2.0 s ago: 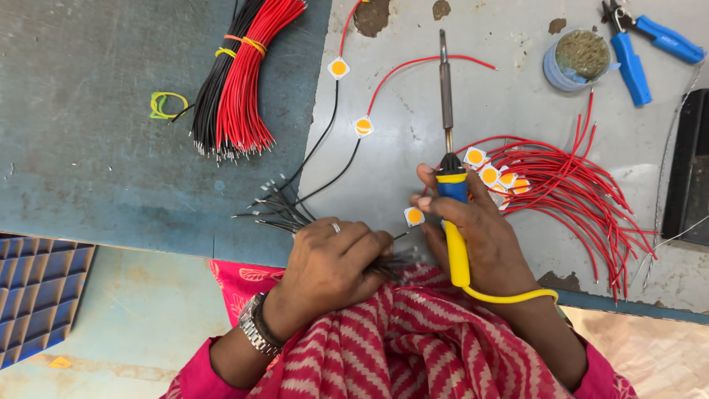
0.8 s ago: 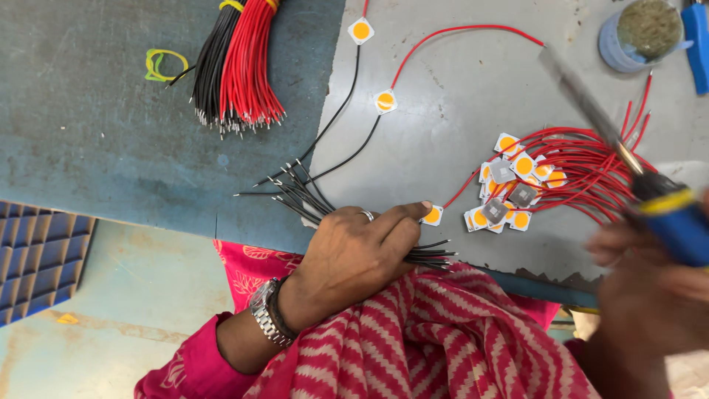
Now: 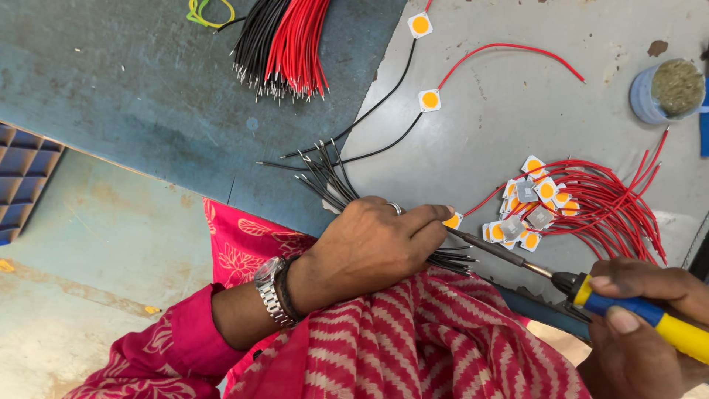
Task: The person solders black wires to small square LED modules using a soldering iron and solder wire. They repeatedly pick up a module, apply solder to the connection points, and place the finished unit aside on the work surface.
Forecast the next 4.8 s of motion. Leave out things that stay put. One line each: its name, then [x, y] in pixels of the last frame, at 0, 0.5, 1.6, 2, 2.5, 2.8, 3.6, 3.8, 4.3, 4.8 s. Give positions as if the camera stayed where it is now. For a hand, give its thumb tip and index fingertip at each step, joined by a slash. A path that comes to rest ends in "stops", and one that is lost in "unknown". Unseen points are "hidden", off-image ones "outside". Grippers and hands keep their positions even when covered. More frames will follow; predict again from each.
yellow and blue soldering iron: [571, 286] [588, 292] [612, 295] [664, 216] [555, 147] [546, 144] [546, 141] [543, 144] [539, 158] [538, 147]
small bunch of loose black wires: [379, 224] [381, 226] [384, 225] [375, 221] [350, 162] [370, 180] [369, 200] [376, 206] [375, 210] [374, 212]
square LED module with red wire: [452, 219] [452, 220] [451, 221] [452, 207] [424, 108] stops
square LED module with red wire: hidden hidden hidden hidden [467, 184] [465, 180] [465, 185] [459, 188] [457, 198] [458, 197]
left hand: [422, 243]/[427, 227] [425, 240]/[433, 224] [427, 243]/[434, 226] [417, 238]/[428, 220] [417, 163]/[412, 144] [432, 201]/[444, 172] [426, 234]/[422, 209] [431, 245]/[428, 212] [427, 228]/[433, 207] [429, 226]/[435, 204]
right hand: [619, 314]/[615, 299] [644, 315]/[640, 292] [658, 297]/[651, 292] [666, 292]/[687, 260] [493, 201]/[524, 174] [473, 207]/[507, 177] [464, 194]/[505, 173] [465, 200]/[502, 176] [472, 213]/[502, 194] [468, 211]/[504, 184]

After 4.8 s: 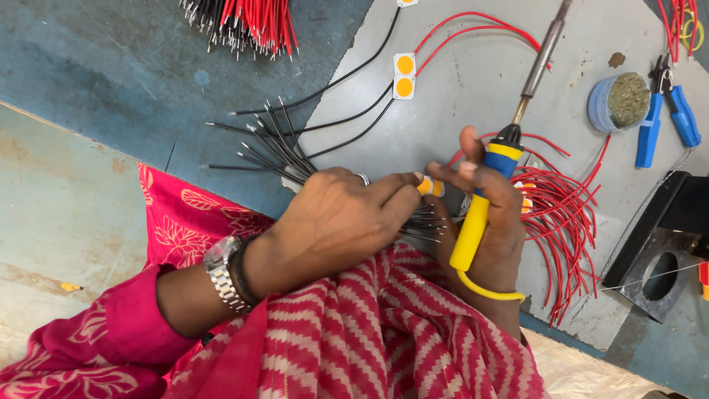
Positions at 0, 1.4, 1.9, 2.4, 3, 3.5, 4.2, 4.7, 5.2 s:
yellow and blue soldering iron: [506, 142] [536, 263] [533, 258] [534, 252] [563, 253] [541, 245] [593, 180] [505, 134] [500, 147]
small bunch of loose black wires: [338, 194] [348, 184] [347, 185] [347, 185] [345, 187] [348, 186] [319, 142] [340, 173] [340, 182]
square LED module with red wire: [424, 185] [423, 189] [424, 190] [424, 189] [423, 191] [425, 188] [412, 117] stops
left hand: [394, 212]/[401, 190] [393, 208]/[402, 189] [392, 209]/[404, 190] [394, 209]/[401, 191] [393, 211]/[400, 193] [393, 209]/[401, 192] [394, 163]/[398, 140] [391, 202]/[412, 176] [384, 220]/[391, 200]
right hand: [431, 200]/[471, 176] [581, 288]/[581, 278] [577, 279]/[582, 271] [579, 271]/[585, 263] [617, 276]/[607, 269] [593, 267]/[588, 257] [583, 233]/[612, 204] [432, 193]/[479, 155] [420, 200]/[473, 173]

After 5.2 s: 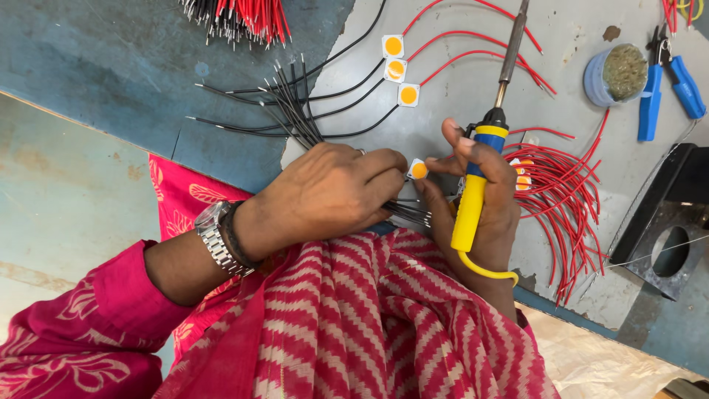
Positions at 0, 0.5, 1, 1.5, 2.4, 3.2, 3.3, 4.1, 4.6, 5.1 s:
yellow and blue soldering iron: [493, 123] [573, 157] [545, 246] [522, 238] [519, 234] [508, 240] [508, 241] [583, 151] [554, 125] [487, 158]
small bunch of loose black wires: [338, 166] [341, 165] [339, 166] [343, 171] [342, 177] [344, 176] [345, 176] [320, 146] [314, 129] [307, 138]
square LED module with red wire: [419, 170] [421, 171] [421, 170] [421, 170] [422, 170] [422, 170] [422, 170] [414, 121] [408, 92] [405, 90]
left hand: [383, 202]/[388, 182] [384, 191]/[401, 169] [389, 194]/[402, 172] [388, 196]/[401, 173] [391, 195]/[398, 178] [393, 195]/[397, 180] [393, 196]/[398, 182] [388, 163]/[392, 140] [389, 135]/[389, 115] [381, 154]/[388, 126]
right hand: [418, 182]/[467, 150] [543, 210]/[587, 178] [598, 278]/[591, 262] [566, 259]/[570, 240] [559, 249]/[563, 236] [543, 259]/[548, 246] [541, 263]/[546, 249] [551, 199]/[567, 170] [464, 181]/[516, 152] [417, 197]/[453, 187]

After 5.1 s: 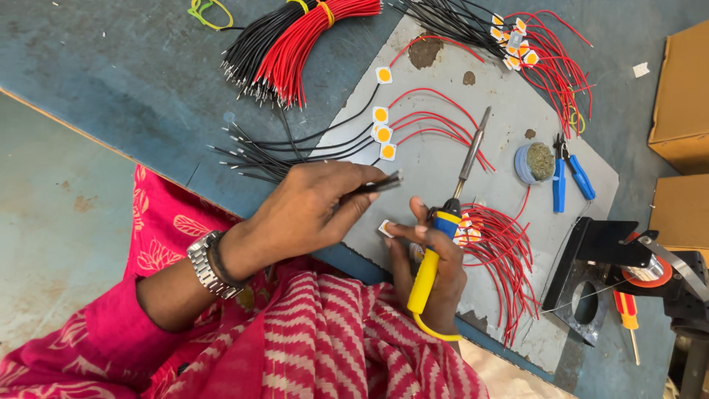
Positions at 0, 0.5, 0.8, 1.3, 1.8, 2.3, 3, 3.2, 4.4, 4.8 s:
yellow and blue soldering iron: [449, 212] [450, 224] [447, 226] [476, 246] [492, 301] [468, 296] [485, 296] [477, 299] [524, 254] [515, 217]
small bunch of loose black wires: [310, 181] [318, 211] [317, 218] [318, 222] [318, 221] [321, 223] [322, 223] [320, 223] [318, 220] [309, 190]
square LED module with red wire: [387, 228] [388, 227] [385, 230] [384, 232] [385, 233] [386, 232] [386, 234] [385, 233] [383, 233] [379, 163]
left hand: [369, 199]/[377, 178] [357, 253]/[362, 230] [353, 261]/[358, 240] [354, 257]/[366, 233] [355, 252]/[366, 235] [354, 251]/[370, 233] [359, 249]/[365, 235] [354, 249]/[367, 233] [358, 258]/[365, 236] [359, 211]/[367, 190]
right hand: [391, 241]/[423, 232] [396, 248]/[425, 243] [397, 252]/[422, 247] [452, 281]/[474, 254] [538, 325]/[520, 318] [506, 311]/[500, 302] [521, 323]/[513, 305] [513, 323]/[508, 307] [534, 320]/[551, 274] [461, 249]/[493, 243]

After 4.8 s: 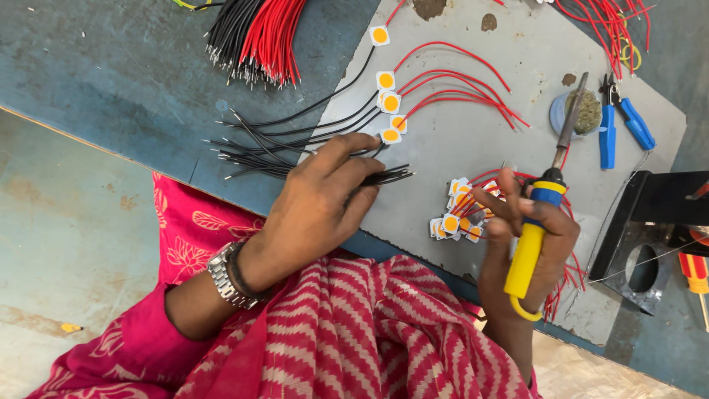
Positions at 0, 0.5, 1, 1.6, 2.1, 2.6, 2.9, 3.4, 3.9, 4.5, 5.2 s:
yellow and blue soldering iron: [551, 181] [514, 195] [508, 195] [458, 191] [456, 200] [497, 223] [532, 275] [480, 274] [470, 277] [491, 284] [621, 241]
small bunch of loose black wires: [316, 174] [315, 174] [318, 189] [309, 192] [317, 188] [323, 185] [320, 188] [323, 189] [321, 187] [320, 186] [305, 135]
square LED module with red wire: [390, 135] [393, 135] [413, 127] stops
square LED module with red wire: hidden [447, 222] [445, 220] [403, 206] [398, 209] [397, 211] [398, 211] [398, 211] [398, 211] [397, 211] [394, 136]
left hand: [371, 191]/[377, 168] [373, 194]/[378, 173] [362, 224]/[390, 204] [364, 228]/[373, 213] [365, 234]/[368, 215] [360, 242]/[372, 213] [362, 241]/[368, 215] [361, 241]/[367, 215] [361, 239]/[369, 215] [363, 237]/[370, 214] [357, 140]/[354, 133]
right hand: [488, 222]/[526, 213] [438, 233]/[487, 221] [427, 234]/[479, 222] [403, 230]/[433, 219] [413, 229]/[432, 225] [469, 255]/[485, 241] [568, 315]/[553, 290] [505, 283]/[520, 276] [484, 291]/[497, 280] [514, 298]/[528, 293] [574, 277]/[598, 272]

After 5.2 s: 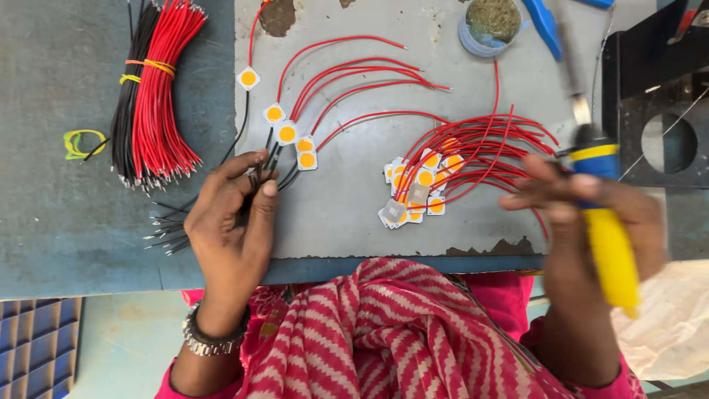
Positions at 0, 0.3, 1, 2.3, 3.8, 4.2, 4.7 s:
yellow and blue soldering iron: [590, 142] [450, 171] [389, 141] [406, 200] [437, 277] [453, 275] [440, 275]
small bunch of loose black wires: [222, 207] [224, 220] [237, 222] [277, 237] [284, 237] stops
square LED module with red wire: hidden hidden [356, 199] [362, 226] stops
left hand: [273, 183]/[268, 178] [287, 203]/[286, 197] [300, 215]/[295, 199] [339, 265]/[334, 238] [340, 266]/[344, 231] [341, 264]/[338, 239] [341, 265]/[333, 246]
right hand: [557, 204]/[581, 187] [410, 240]/[433, 207] [357, 201]/[367, 182] [384, 239]/[392, 229] [466, 296]/[467, 286] [477, 292]/[481, 275] [466, 298]/[466, 282]

